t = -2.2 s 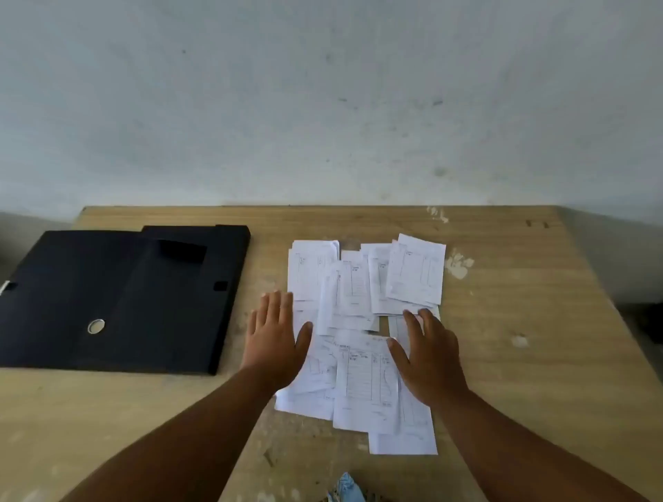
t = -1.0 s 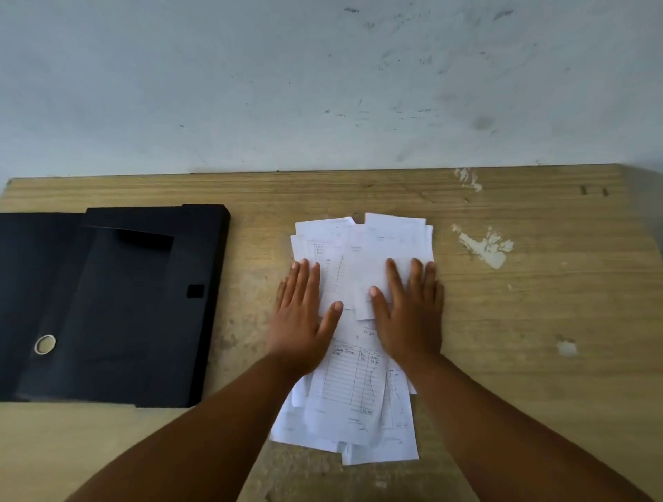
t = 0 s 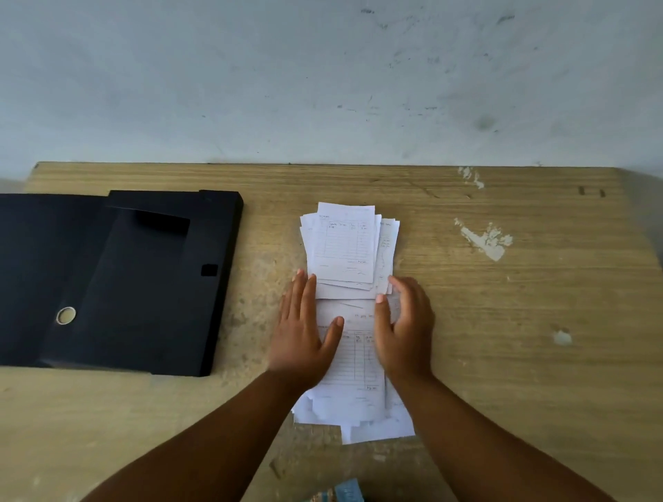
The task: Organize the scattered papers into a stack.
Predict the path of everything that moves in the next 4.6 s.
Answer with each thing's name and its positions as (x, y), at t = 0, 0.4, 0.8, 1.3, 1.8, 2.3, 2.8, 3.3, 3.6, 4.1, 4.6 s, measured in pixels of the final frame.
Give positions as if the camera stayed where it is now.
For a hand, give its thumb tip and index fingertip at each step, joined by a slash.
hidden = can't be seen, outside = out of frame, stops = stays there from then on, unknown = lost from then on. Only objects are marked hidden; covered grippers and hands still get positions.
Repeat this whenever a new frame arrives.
stack of white paper receipts: (350, 316) (352, 309) (351, 325) (348, 351) (351, 354) (354, 357) (342, 349) (336, 343) (337, 340) (333, 332) (332, 327)
left hand: (340, 317)/(309, 274) (348, 316)/(306, 273) (343, 313)/(304, 272) (344, 331)/(320, 281) (344, 364)/(319, 302) (345, 352)/(315, 301) (325, 340)/(307, 301) (329, 388)/(307, 316) (328, 391)/(315, 324) (323, 388)/(315, 319) (322, 388)/(313, 323)
right hand: (382, 295)/(390, 281) (355, 229)/(365, 208) (339, 262)/(340, 235) (349, 372)/(368, 304) (376, 352)/(404, 309) (399, 324)/(421, 304) (378, 326)/(400, 312) (382, 355)/(375, 350) (365, 361)/(373, 350) (337, 340)/(388, 332) (328, 327)/(361, 325)

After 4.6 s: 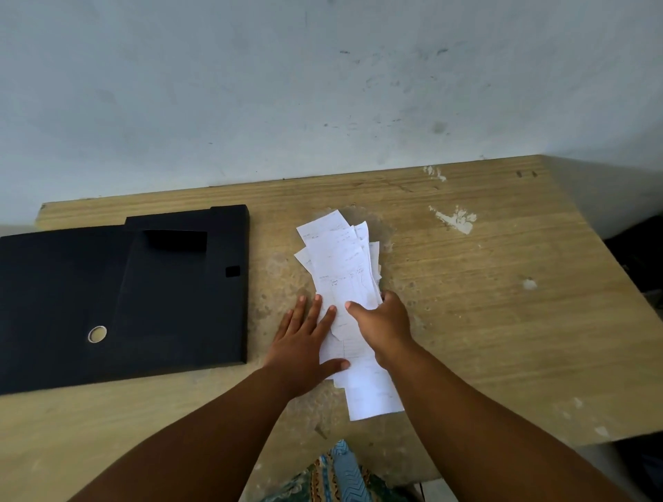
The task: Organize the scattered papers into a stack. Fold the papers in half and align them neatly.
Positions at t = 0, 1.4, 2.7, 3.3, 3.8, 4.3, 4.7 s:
stack of white paper receipts: (348, 302) (354, 281) (362, 271) (372, 230) (365, 212) (343, 210) (352, 204)
left hand: (348, 357)/(330, 303) (348, 293)/(333, 274) (353, 291)/(341, 262) (355, 244)/(354, 226) (348, 234)/(341, 212) (326, 230)/(318, 212) (340, 226)/(329, 198)
right hand: (346, 299)/(371, 298) (375, 291)/(369, 277) (382, 283)/(391, 267) (399, 245)/(398, 242) (393, 232)/(396, 219) (375, 229)/(374, 218) (379, 225)/(381, 209)

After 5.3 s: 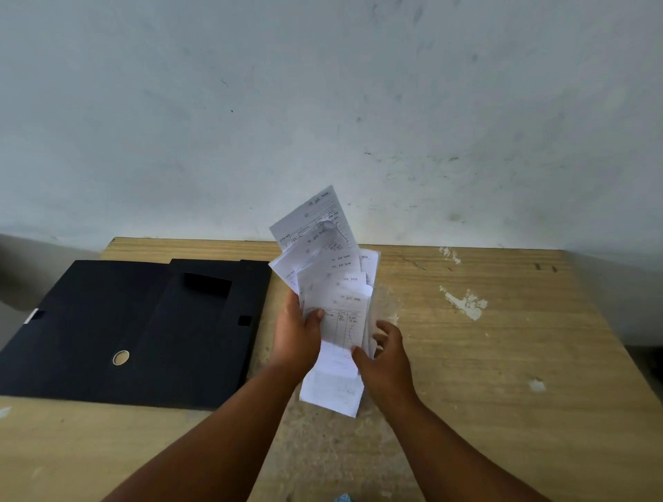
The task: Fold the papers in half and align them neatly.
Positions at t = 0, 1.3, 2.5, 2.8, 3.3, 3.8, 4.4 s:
stack of white paper receipts: (334, 302) (325, 303) (355, 317) (348, 317) (340, 329) (339, 334) (342, 338)
left hand: (316, 308)/(313, 288) (303, 306)/(299, 287) (339, 332)/(335, 305) (333, 333)/(330, 307) (324, 339)/(320, 309) (327, 344)/(322, 320) (327, 318)/(328, 312)
right hand: (353, 347)/(374, 321) (414, 319)/(412, 312) (375, 334)/(378, 317) (365, 336)/(378, 318) (353, 337)/(360, 328) (358, 329)/(362, 324) (371, 317)/(367, 322)

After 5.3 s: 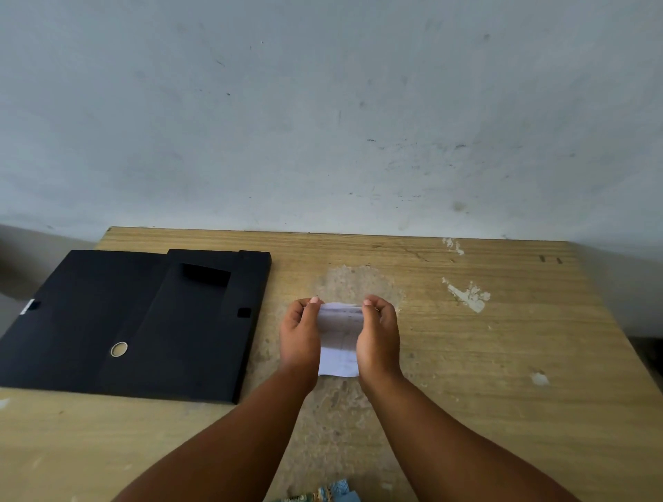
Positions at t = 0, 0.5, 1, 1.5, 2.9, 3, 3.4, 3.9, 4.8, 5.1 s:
stack of white paper receipts: (339, 337) (344, 329) (351, 341) (354, 340) (361, 334) (360, 335) (362, 346) stops
left hand: (314, 301)/(325, 311) (333, 313)/(335, 311) (330, 304)/(336, 321) (344, 304)/(346, 313) (345, 325)/(345, 297) (337, 324)/(338, 316) (338, 347)/(332, 331) (332, 321)/(334, 332) (325, 308)/(336, 328) (340, 345)/(336, 323)
right hand: (367, 300)/(363, 298) (349, 329)/(361, 307) (378, 307)/(376, 316) (378, 304)/(372, 305) (378, 317)/(365, 314) (376, 319)/(371, 315) (386, 319)/(389, 323) (399, 321)/(397, 319) (397, 311)/(391, 311) (380, 343)/(391, 313)

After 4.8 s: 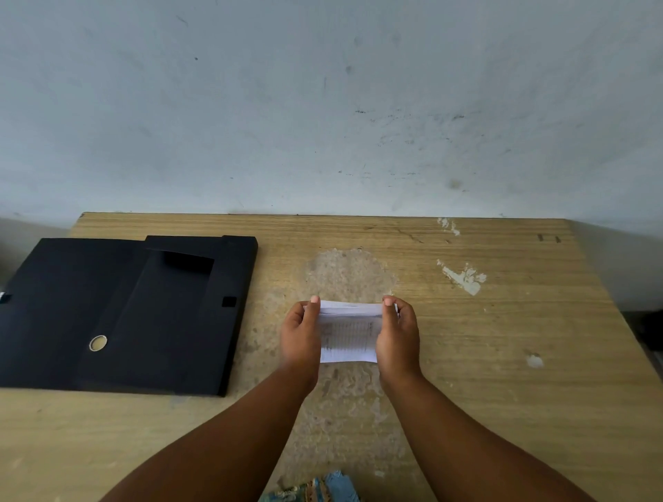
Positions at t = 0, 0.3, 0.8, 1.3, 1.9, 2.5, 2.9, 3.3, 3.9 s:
stack of white paper receipts: (349, 331) (353, 331) (354, 325) (357, 323) (355, 317) (358, 321) (362, 310) (363, 326) (365, 322)
left hand: (314, 296)/(326, 316) (330, 334)/(325, 311) (320, 320)/(321, 313) (319, 304)/(333, 315) (329, 295)/(337, 301) (330, 320)/(333, 312) (339, 310)/(335, 299) (340, 310)/(345, 301) (350, 304)/(351, 306)
right hand: (390, 298)/(384, 297) (372, 331)/(383, 299) (389, 327)/(392, 311) (397, 308)/(385, 315) (392, 303)/(382, 306) (386, 336)/(384, 323) (376, 336)/(378, 316) (378, 325)/(376, 315) (387, 306)/(380, 306)

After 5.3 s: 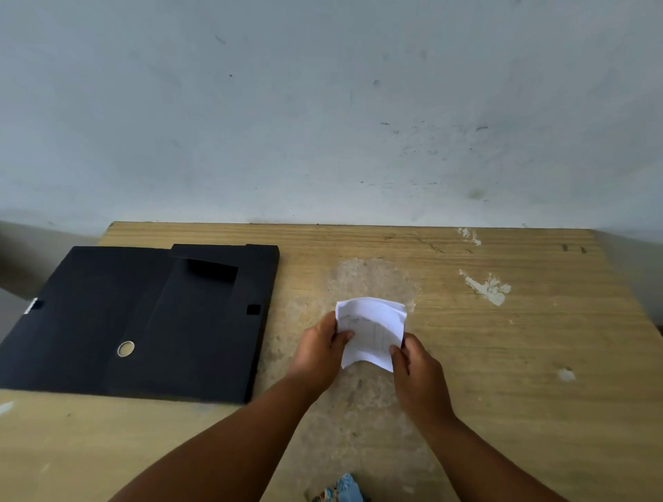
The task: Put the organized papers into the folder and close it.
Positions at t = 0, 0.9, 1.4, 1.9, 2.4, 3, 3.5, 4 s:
stack of white paper receipts: (370, 332) (150, 316) (195, 295) (188, 295) (180, 301) (180, 301) (180, 301) hidden
black box folder: (153, 322) (153, 322) (153, 322) (153, 322) (153, 322) (170, 322) (86, 312) (228, 317)
left hand: (344, 330)/(351, 319) (169, 314)/(171, 308) (214, 294)/(214, 283) (219, 307)/(209, 321) (160, 302)/(163, 297) (24, 317)/outside outside/(59, 254) (201, 341)/(192, 302)
right hand: (394, 348)/(390, 352) (238, 329)/(258, 316) (237, 337)/(270, 317) (237, 337)/(270, 316) (223, 337)/(251, 308) (27, 357)/(61, 326) (24, 238)/(38, 256) (263, 310)/(277, 279)

